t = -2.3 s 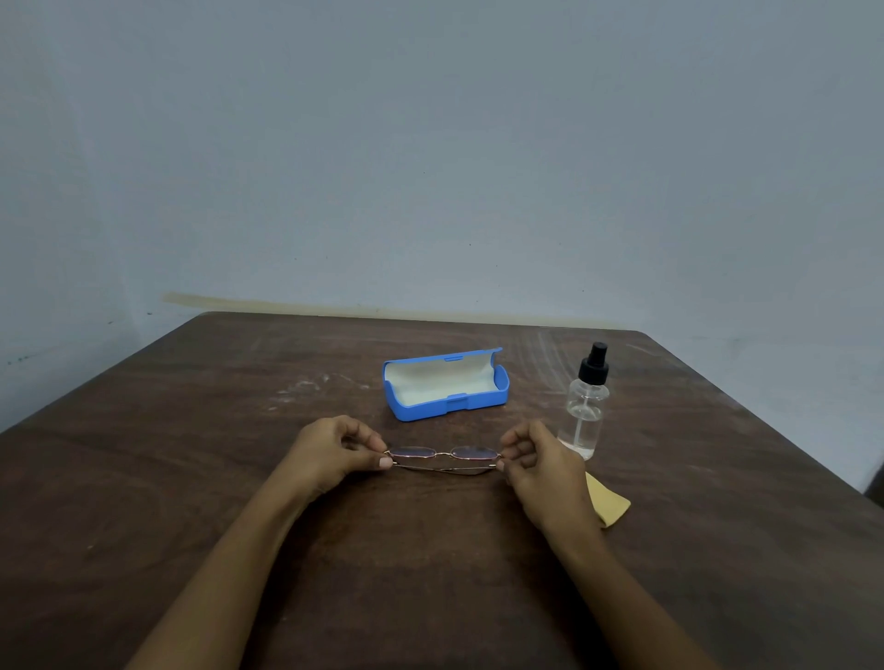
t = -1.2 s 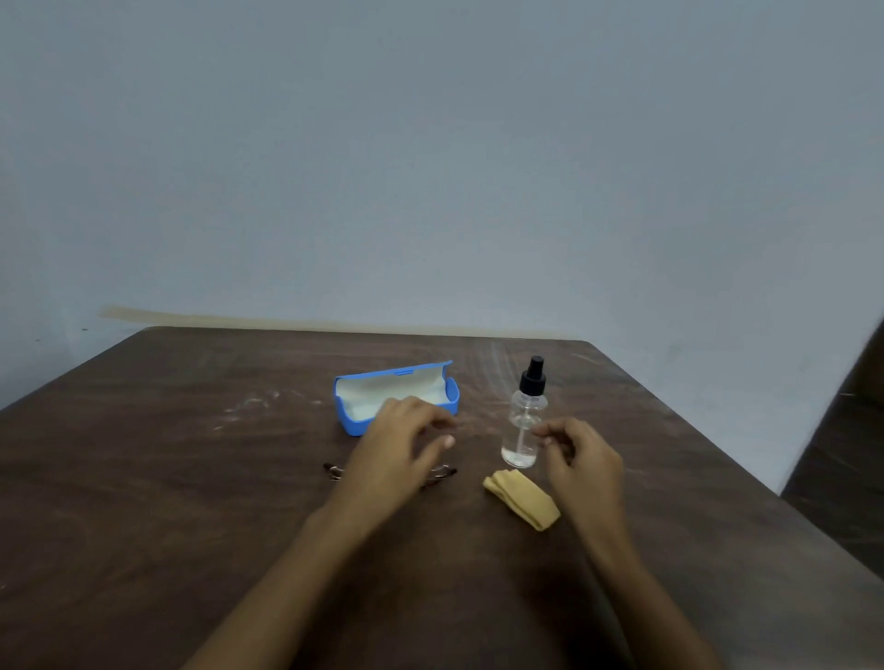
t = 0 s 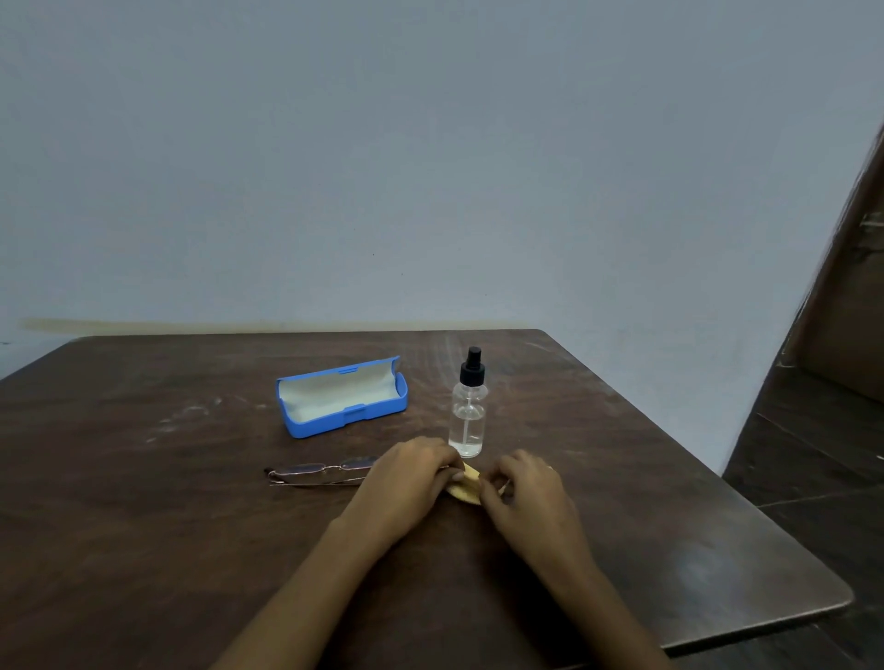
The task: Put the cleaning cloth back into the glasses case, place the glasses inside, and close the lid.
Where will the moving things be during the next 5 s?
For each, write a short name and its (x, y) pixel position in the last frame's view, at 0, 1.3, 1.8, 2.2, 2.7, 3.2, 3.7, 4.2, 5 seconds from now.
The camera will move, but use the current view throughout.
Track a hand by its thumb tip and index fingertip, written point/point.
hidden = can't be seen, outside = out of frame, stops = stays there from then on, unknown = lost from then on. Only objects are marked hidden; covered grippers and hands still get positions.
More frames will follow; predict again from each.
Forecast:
yellow cleaning cloth: (467, 485) (339, 394) (324, 397) (325, 398) (329, 394) (332, 388) (335, 389) (337, 398) (339, 400)
left hand: (465, 460)/(466, 462) (311, 399)/(303, 389) (295, 383)/(290, 381) (285, 392)/(286, 383) (278, 389)/(276, 382) (292, 382)/(275, 377) (300, 379)/(280, 372) (297, 384)/(279, 373) (293, 385)/(288, 386)
right hand: (481, 467)/(485, 481) (396, 386)/(393, 368) (372, 383)/(376, 376) (370, 380)/(380, 366) (388, 371)/(390, 356) (390, 368)/(387, 364) (389, 368)/(385, 366) (391, 375)/(383, 378) (388, 373)/(387, 379)

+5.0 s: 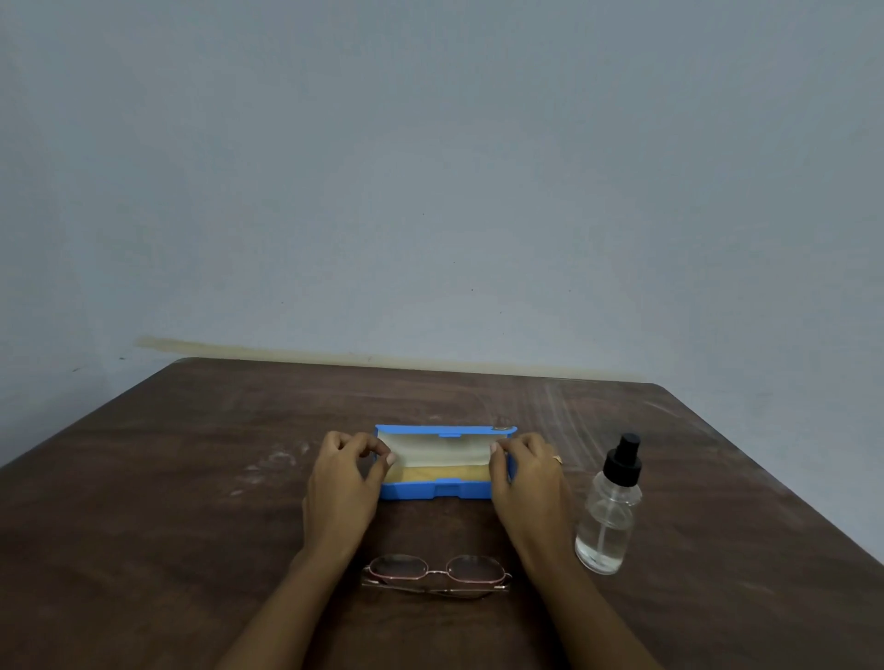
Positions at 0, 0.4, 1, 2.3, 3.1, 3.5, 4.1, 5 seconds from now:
metal-framed eyeglasses: (437, 572) (437, 572) (449, 576) (446, 531) (445, 480) (439, 466) stops
left hand: (389, 448)/(385, 451) (409, 489)/(413, 488) (452, 567)/(448, 559) (444, 489)/(447, 511) (373, 481)/(389, 462) (369, 461)/(381, 454) (387, 450)/(395, 443) (383, 451)/(390, 450)
right hand: (499, 444)/(495, 450) (521, 480)/(507, 463) (538, 568)/(512, 550) (460, 586)/(447, 571) (496, 492)/(502, 480) (489, 484)/(485, 456) (507, 465)/(503, 440) (500, 464)/(496, 438)

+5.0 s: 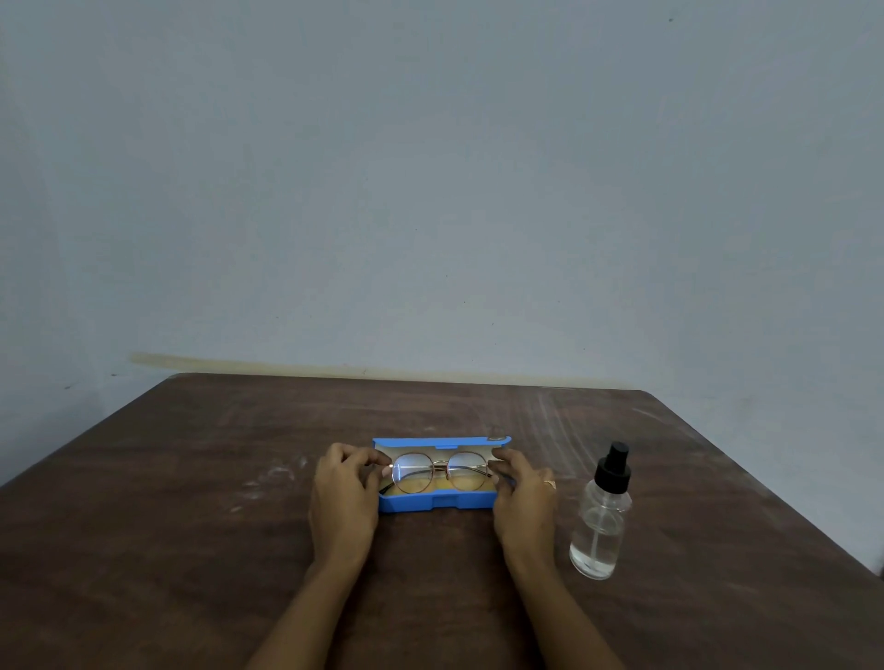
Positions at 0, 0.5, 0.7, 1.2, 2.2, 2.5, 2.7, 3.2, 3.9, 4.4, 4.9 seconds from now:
blue glasses case: (441, 475) (441, 475) (441, 475) (442, 476) (438, 481) (435, 481) (435, 482) (436, 482) (439, 484) (440, 498) (445, 527)
left hand: (381, 463)/(388, 461) (382, 467)/(389, 466) (382, 466)/(386, 463) (382, 465)/(370, 418) (386, 465)/(384, 473) (387, 470)/(383, 473) (387, 474)/(390, 445) (386, 473)/(394, 443) (386, 472)/(393, 440) (384, 491)/(389, 454) (386, 522)/(390, 480)
right hand: (495, 473)/(491, 448) (504, 477)/(497, 445) (504, 478)/(496, 446) (507, 462)/(515, 431) (497, 473)/(487, 445) (497, 479)/(480, 455) (498, 480)/(481, 457) (501, 480)/(484, 458) (498, 484)/(483, 457) (507, 499)/(489, 467) (517, 524)/(500, 485)

